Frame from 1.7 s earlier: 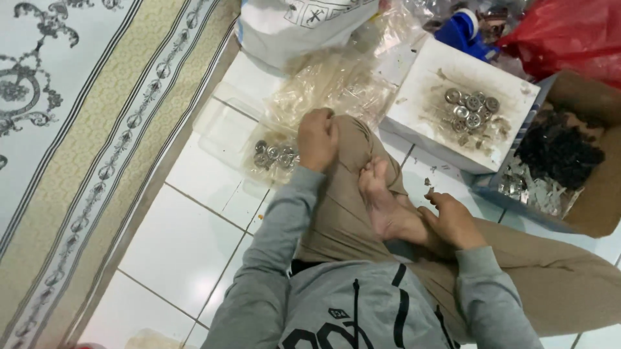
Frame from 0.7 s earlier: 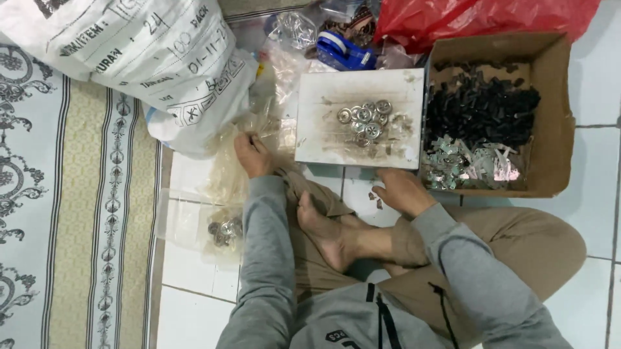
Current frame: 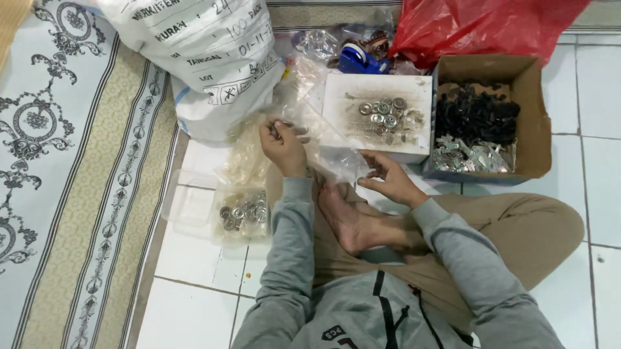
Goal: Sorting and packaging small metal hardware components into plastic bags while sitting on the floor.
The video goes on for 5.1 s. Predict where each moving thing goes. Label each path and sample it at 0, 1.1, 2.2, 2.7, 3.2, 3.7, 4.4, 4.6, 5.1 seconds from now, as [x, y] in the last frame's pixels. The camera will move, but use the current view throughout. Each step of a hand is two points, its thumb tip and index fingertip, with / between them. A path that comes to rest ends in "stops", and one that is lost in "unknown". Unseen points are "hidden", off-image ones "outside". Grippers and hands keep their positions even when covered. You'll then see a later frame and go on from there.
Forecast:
small clear plastic bag: [325, 147] [360, 171] [380, 144] [384, 160] [384, 187] [394, 175] [388, 148] [385, 154] [358, 118]
left hand: [279, 122]/[282, 120] [363, 186]/[360, 170] [377, 149]/[375, 131] [368, 185]/[365, 177] [370, 199]/[370, 190] [384, 164]/[390, 172] [386, 175]/[391, 159] [375, 176]/[380, 163] [350, 124]/[351, 123]
right hand: [358, 182]/[360, 151] [364, 169]/[371, 153] [386, 141]/[382, 130] [387, 181]/[384, 178] [392, 198]/[388, 192] [403, 167]/[392, 158] [398, 167]/[404, 146] [399, 165]/[398, 152] [381, 143]/[388, 132]

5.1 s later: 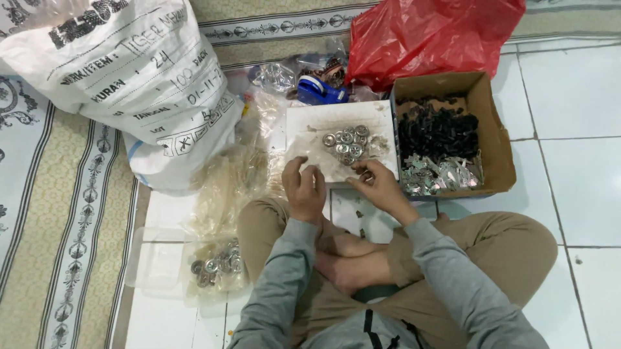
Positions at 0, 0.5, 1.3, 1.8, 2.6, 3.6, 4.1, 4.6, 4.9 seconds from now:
small clear plastic bag: [322, 158] [309, 148] [308, 150] [307, 148] [310, 149] [300, 148] [308, 148] [305, 143] [307, 143]
round silver metal disc: [356, 150] [353, 151] [344, 158] [338, 154] [307, 151] [300, 148] [296, 146] [293, 136] [294, 136]
left hand: [315, 167]/[315, 167] [320, 162]/[316, 163] [326, 161]/[324, 164] [324, 164]/[325, 155] [318, 162]/[313, 163] [316, 159]/[314, 159] [319, 160]/[318, 160] [318, 160]/[317, 159] [314, 158]/[313, 158]
right hand: [350, 179]/[355, 167] [339, 158]/[355, 141] [339, 156]/[346, 151] [337, 163]/[334, 156] [342, 141]/[351, 122] [329, 155]/[337, 146] [331, 153]/[333, 143] [342, 168]/[355, 151] [343, 172]/[353, 160]

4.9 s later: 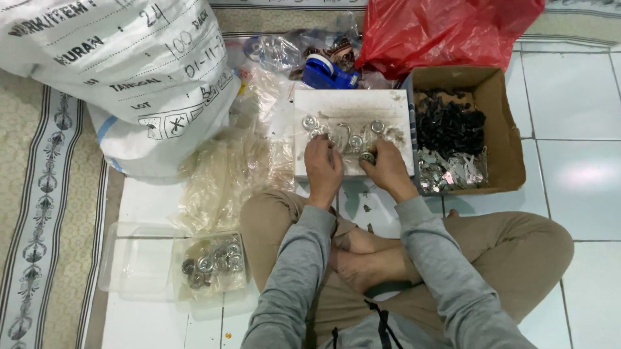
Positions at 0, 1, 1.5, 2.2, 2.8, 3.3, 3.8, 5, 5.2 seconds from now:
round silver metal disc: [377, 127] [377, 127] [377, 127] [377, 127] [377, 127] [377, 128] [379, 135] [358, 140] [357, 138]
round silver metal disc: [366, 157] [364, 153] [332, 138] hidden hidden hidden hidden hidden hidden
round silver metal disc: [354, 142] [354, 142] [355, 141] [357, 140] [346, 132] [354, 142] [354, 142] hidden hidden
left hand: [335, 149]/[333, 149] [331, 148]/[330, 147] [333, 147]/[331, 147] [321, 145]/[320, 144] [319, 144]/[319, 142] [324, 144]/[323, 143] [326, 146]/[326, 145] stops
right hand: [360, 164]/[370, 152] [358, 160]/[365, 156] [338, 143]/[338, 128] [353, 147]/[358, 133] [346, 139]/[347, 124] [371, 135]/[374, 121] [376, 137]/[383, 129] [352, 148]/[355, 132] [353, 147]/[357, 139]

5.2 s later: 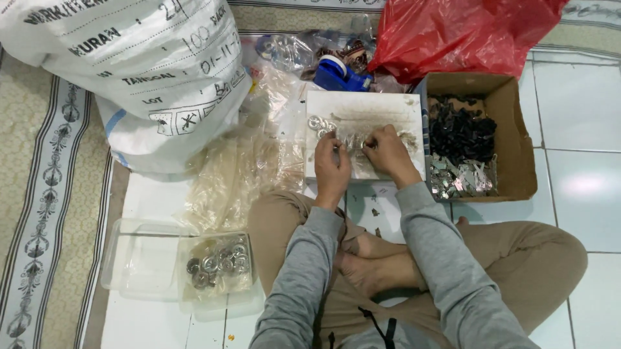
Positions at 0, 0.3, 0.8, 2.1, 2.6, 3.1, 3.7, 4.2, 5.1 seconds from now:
small clear plastic bag: [331, 133] [331, 133] [342, 136] [362, 134] [359, 133] [365, 141] [370, 133] [365, 139] [362, 143]
left hand: [343, 147]/[342, 147] [346, 148]/[345, 148] [355, 152]/[352, 152] [359, 163]/[357, 151] [359, 185]/[359, 165] [365, 178]/[358, 156] [383, 141]/[364, 121] [352, 183]/[358, 171] [358, 184]/[358, 181]
right hand: [364, 150]/[368, 143] [357, 161]/[367, 143] [370, 170]/[367, 162] [374, 164]/[374, 152] [370, 166]/[373, 164] [383, 190]/[380, 184] [383, 179]/[383, 172] [381, 183]/[376, 169] [384, 177]/[379, 169]

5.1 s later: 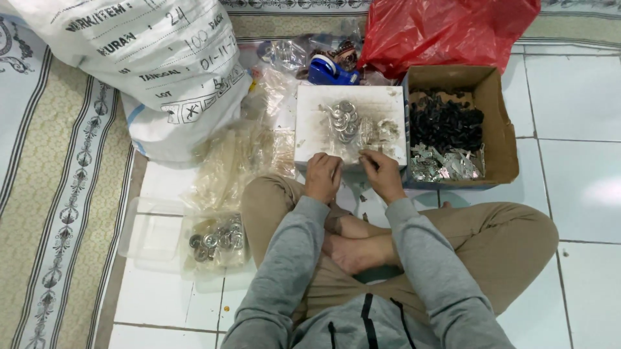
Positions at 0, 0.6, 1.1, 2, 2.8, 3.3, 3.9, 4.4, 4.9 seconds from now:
small clear plastic bag: [343, 127] [348, 127] [346, 124] [353, 117] [340, 115] stops
left hand: [341, 166]/[341, 163] [335, 152]/[334, 141] [343, 145]/[344, 147] [371, 157]/[363, 135] [372, 156]/[353, 134] [369, 158]/[349, 133] [371, 160]/[351, 131] stops
right hand: [364, 158]/[359, 151] [352, 166]/[354, 154] [360, 142]/[361, 139] [420, 131]/[419, 126] [381, 122]/[380, 113] [352, 70]/[351, 60] [349, 69]/[347, 56] [357, 68]/[353, 57] [365, 79]/[370, 57]

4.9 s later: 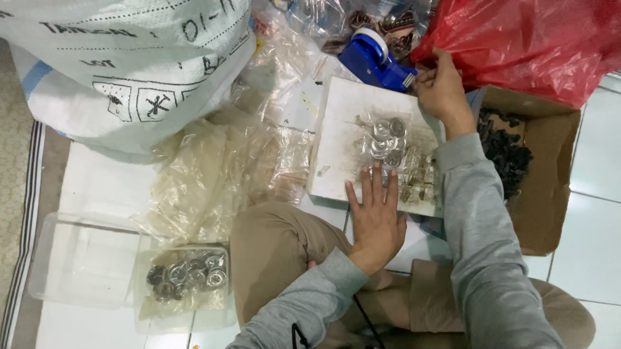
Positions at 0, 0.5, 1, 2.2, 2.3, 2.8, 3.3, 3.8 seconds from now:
small clear plastic bag: [386, 142] [387, 142] [388, 144] [387, 148] [388, 146] [405, 186] [413, 179] [398, 170]
left hand: [404, 218]/[393, 171] [404, 217]/[395, 171] [403, 218]/[393, 179] [389, 186]/[390, 167] [389, 185]/[392, 170] [378, 164]/[384, 173] [394, 178]/[374, 142] [393, 184]/[394, 154]
right hand: [416, 83]/[433, 51] [430, 79]/[460, 46] [401, 165]/[418, 145] [423, 172]/[450, 150] [421, 169]/[443, 147] [411, 194]/[416, 180] [445, 170]/[474, 155] [392, 185]/[418, 154]

